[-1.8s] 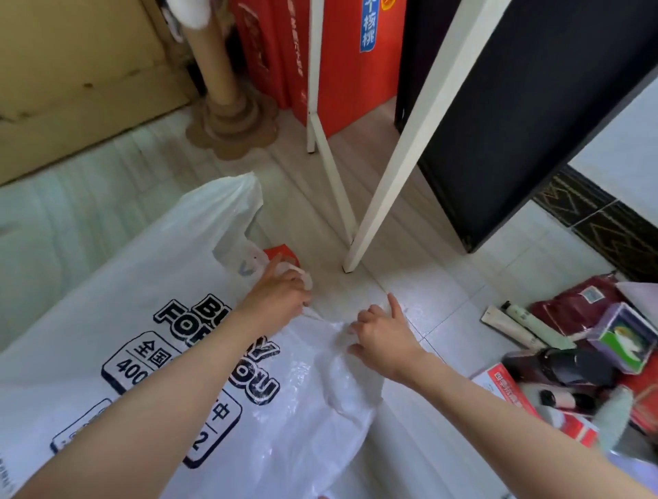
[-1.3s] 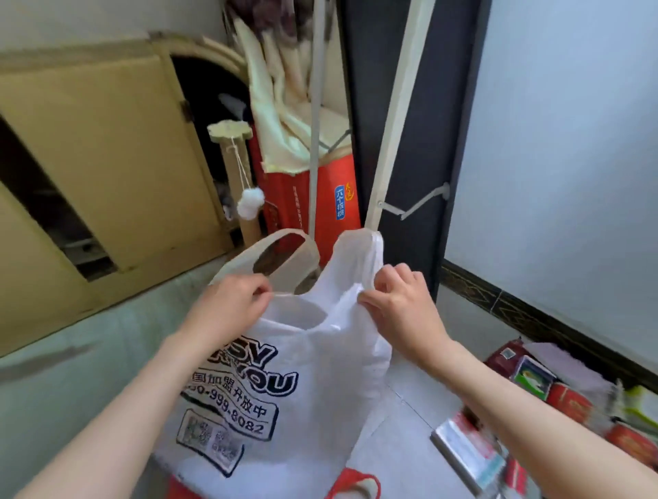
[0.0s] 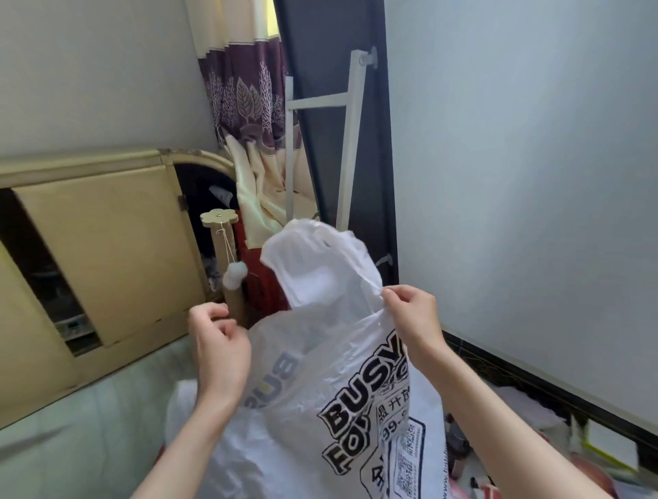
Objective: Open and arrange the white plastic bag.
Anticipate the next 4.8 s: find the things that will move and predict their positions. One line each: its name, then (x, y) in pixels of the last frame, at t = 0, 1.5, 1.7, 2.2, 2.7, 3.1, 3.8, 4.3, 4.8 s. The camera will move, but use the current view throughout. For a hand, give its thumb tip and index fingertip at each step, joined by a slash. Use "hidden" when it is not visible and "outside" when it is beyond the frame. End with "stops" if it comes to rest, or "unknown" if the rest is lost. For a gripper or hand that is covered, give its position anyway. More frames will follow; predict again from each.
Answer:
white printed plastic bag: (324, 391) (394, 431) (365, 419) (333, 417) (328, 421) (346, 426) (311, 427) (326, 435) (337, 442)
left hand: (234, 322)/(228, 306) (357, 336)/(356, 332) (349, 315)/(349, 326) (329, 296)/(333, 310) (323, 391)/(320, 330) (312, 371)/(321, 355) (301, 308)/(305, 305) (301, 350)/(321, 334) (326, 336)/(319, 313)
right hand: (383, 288)/(374, 290) (382, 278)/(383, 307) (377, 293)/(388, 306) (328, 337)/(327, 310) (358, 296)/(356, 312) (395, 287)/(390, 303) (353, 313)/(345, 326) (386, 309)/(384, 325) (364, 314)/(361, 331)

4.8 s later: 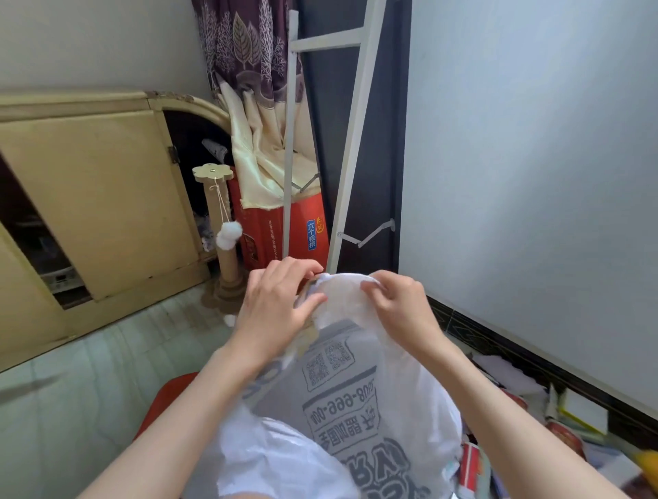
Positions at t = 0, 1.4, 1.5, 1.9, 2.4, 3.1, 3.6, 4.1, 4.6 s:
white printed plastic bag: (334, 401) (346, 413) (351, 415) (337, 405) (352, 413) (310, 419) (337, 418) (357, 391) (343, 403)
left hand: (326, 298)/(320, 274) (331, 332)/(317, 325) (343, 348)/(318, 322) (288, 339)/(268, 299) (279, 315)/(290, 318) (280, 341)/(294, 328) (324, 383)/(309, 320) (294, 279)/(305, 287) (309, 298)/(318, 304)
right hand: (366, 278)/(362, 295) (371, 280)/(368, 286) (366, 281)/(364, 294) (342, 289)/(347, 302) (364, 306)/(374, 284) (330, 306)/(326, 323) (340, 297)/(331, 309) (343, 288)/(351, 275) (368, 294)/(354, 295)

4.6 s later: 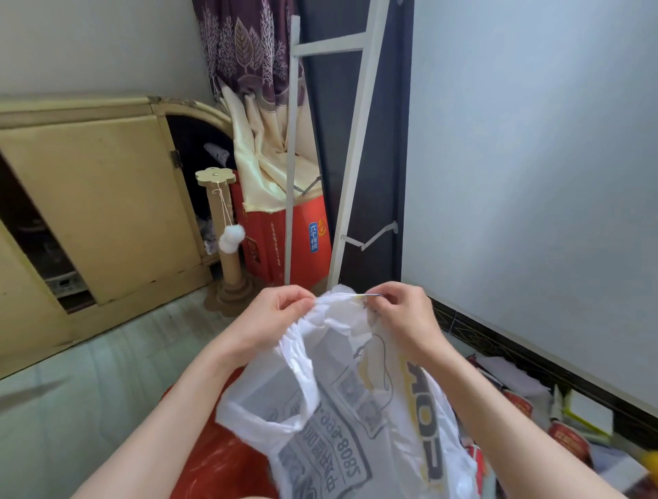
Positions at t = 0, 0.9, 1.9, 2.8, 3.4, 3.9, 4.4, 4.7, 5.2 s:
white printed plastic bag: (350, 406) (339, 395) (357, 410) (324, 410) (340, 415) (325, 434) (324, 460) (321, 458) (306, 459)
left hand: (314, 301)/(323, 308) (298, 323)/(285, 295) (268, 275)/(275, 269) (295, 296)/(307, 299) (285, 347)/(297, 328) (326, 400)/(339, 395) (298, 466)/(305, 430) (346, 465)/(351, 439) (325, 464)/(325, 431)
right hand: (373, 297)/(360, 297) (375, 279)/(377, 302) (387, 293)/(386, 314) (345, 321)/(356, 286) (360, 321)/(360, 321) (365, 364)/(374, 376) (385, 398)/(392, 382) (355, 410)/(359, 396) (378, 441)/(369, 413)

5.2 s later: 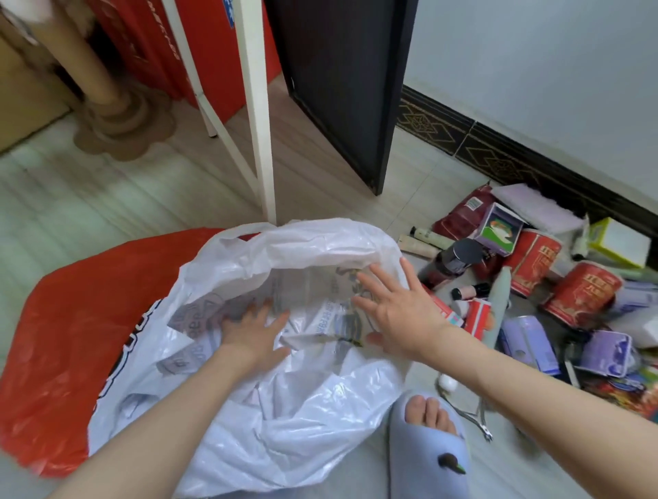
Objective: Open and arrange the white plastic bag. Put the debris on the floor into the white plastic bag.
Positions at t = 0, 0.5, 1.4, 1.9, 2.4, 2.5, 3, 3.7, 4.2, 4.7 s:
white printed plastic bag: (262, 355) (294, 334) stops
purple drink can: hidden hidden (549, 420) (560, 425) (402, 310) (368, 301) (349, 314) stops
small clear bottle with white round cap: (448, 381) (448, 381) (457, 369) (462, 362) (333, 302) (317, 305) (312, 305) (304, 306) stops
dark bottle with black cap: (452, 262) (452, 262) (452, 262) (452, 262) (452, 262) (452, 262) (452, 262) (452, 262) (457, 274) (314, 321)
red tube with white cap: (477, 319) (477, 319) (477, 319) (477, 319) (477, 319) (477, 319) (477, 319) (477, 319) (474, 344) (397, 336)
left hand: (291, 346)/(289, 305) (394, 376)/(422, 316) (465, 393)/(466, 358) (472, 386)/(470, 353) (320, 308)/(328, 288) (304, 312)/(313, 292) (318, 333)/(315, 296) (470, 277)/(482, 221) (467, 283)/(473, 248) (336, 337)/(323, 297)
right hand: (360, 326)/(347, 288) (528, 414)/(537, 360) (547, 439)/(576, 408) (561, 439)/(590, 408) (400, 326)/(411, 275) (360, 322)/(365, 278) (346, 330)/(349, 283) (472, 315)/(472, 285) (476, 328)/(474, 319) (412, 321)/(414, 320)

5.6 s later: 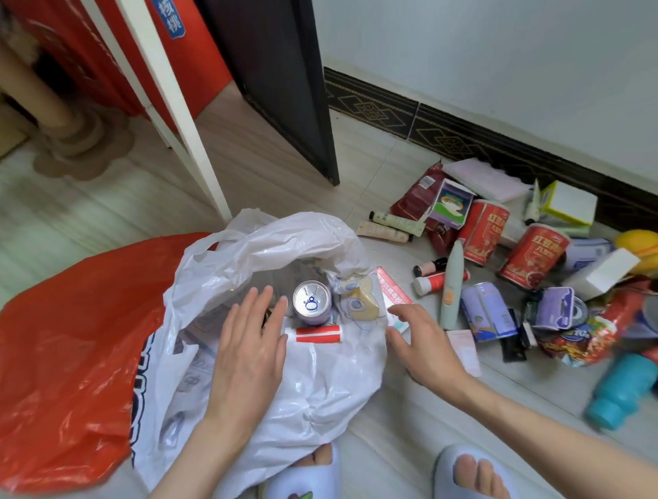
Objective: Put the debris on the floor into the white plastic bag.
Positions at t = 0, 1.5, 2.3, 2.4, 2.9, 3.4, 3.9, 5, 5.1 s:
white printed plastic bag: (267, 350) (267, 350) (264, 340) (267, 340) (257, 336) stops
white, red and teal medicine box: (393, 298) (350, 296) (240, 282) stops
small pink box: (464, 352) (408, 302) (314, 258) (307, 262) (285, 278) (302, 279) stops
metal cuticle nippers: (440, 386) (440, 386) (440, 386) (440, 386) (440, 386) (440, 386) (440, 386) (429, 328) (401, 298)
purple drink can: (487, 311) (487, 311) (487, 311) (487, 311) (487, 311) (487, 311) (487, 311) (503, 296) (476, 281)
left hand: (278, 332)/(279, 301) (371, 325)/(364, 251) (241, 255)/(249, 224) (237, 253)/(241, 223) (220, 214)/(223, 217) (296, 257)/(293, 228) (422, 405)/(441, 368) (434, 330)/(431, 326) (404, 300)/(400, 294)
right hand: (390, 324)/(388, 304) (413, 326)/(420, 300) (322, 255)/(326, 244) (312, 259)/(316, 248) (293, 273)/(297, 268) (377, 283)/(375, 255) (484, 347)/(508, 323) (491, 311)/(511, 280) (463, 297)/(486, 262)

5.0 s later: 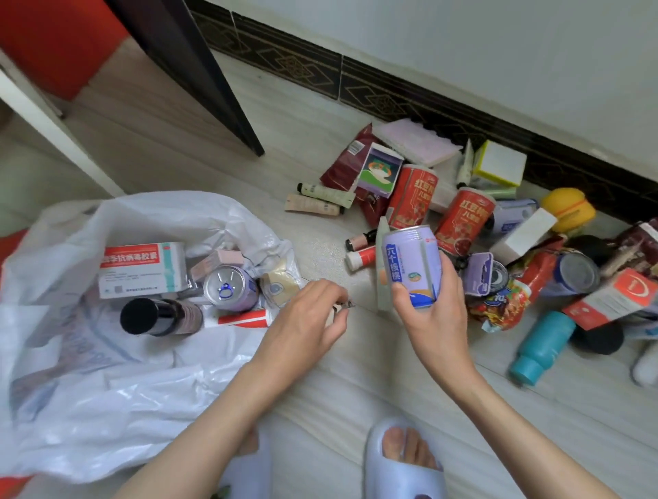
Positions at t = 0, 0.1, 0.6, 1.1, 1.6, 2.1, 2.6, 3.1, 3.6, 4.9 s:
white printed plastic bag: (144, 334) (144, 334) (144, 334) (144, 334) (163, 338) (159, 342) (176, 334) stops
metal cuticle nippers: (339, 307) (297, 280) (190, 294) (102, 307) (76, 337) (76, 337) (76, 337) hidden hidden hidden
purple drink can: (413, 266) (382, 254) (201, 259) (177, 286) (203, 360) (189, 360) (196, 361) stops
pale green electric trimmer: (382, 264) (382, 264) (382, 264) (382, 264) (382, 264) (382, 264) (382, 264) (382, 264) (385, 271) (28, 326)
purple and green carton: (478, 274) (478, 274) (478, 274) (478, 274) (478, 274) (478, 274) (478, 274) (478, 274) (483, 272) (180, 281)
left hand: (343, 309)/(343, 305) (302, 281)/(300, 275) (94, 261)/(98, 250) (102, 318)/(98, 318) (172, 441)/(180, 408) (123, 440)/(104, 456) (147, 414)/(159, 386) (362, 308)/(355, 291) (392, 289)/(381, 297) (40, 328)/(13, 322)
right hand: (396, 285)/(424, 249) (365, 273)/(396, 232) (201, 286)/(212, 234) (181, 306)/(183, 250) (196, 380)/(215, 334) (179, 373)/(194, 330) (207, 370)/(198, 325) (488, 291)/(503, 270) (491, 261)/(491, 273) (187, 250)/(186, 271)

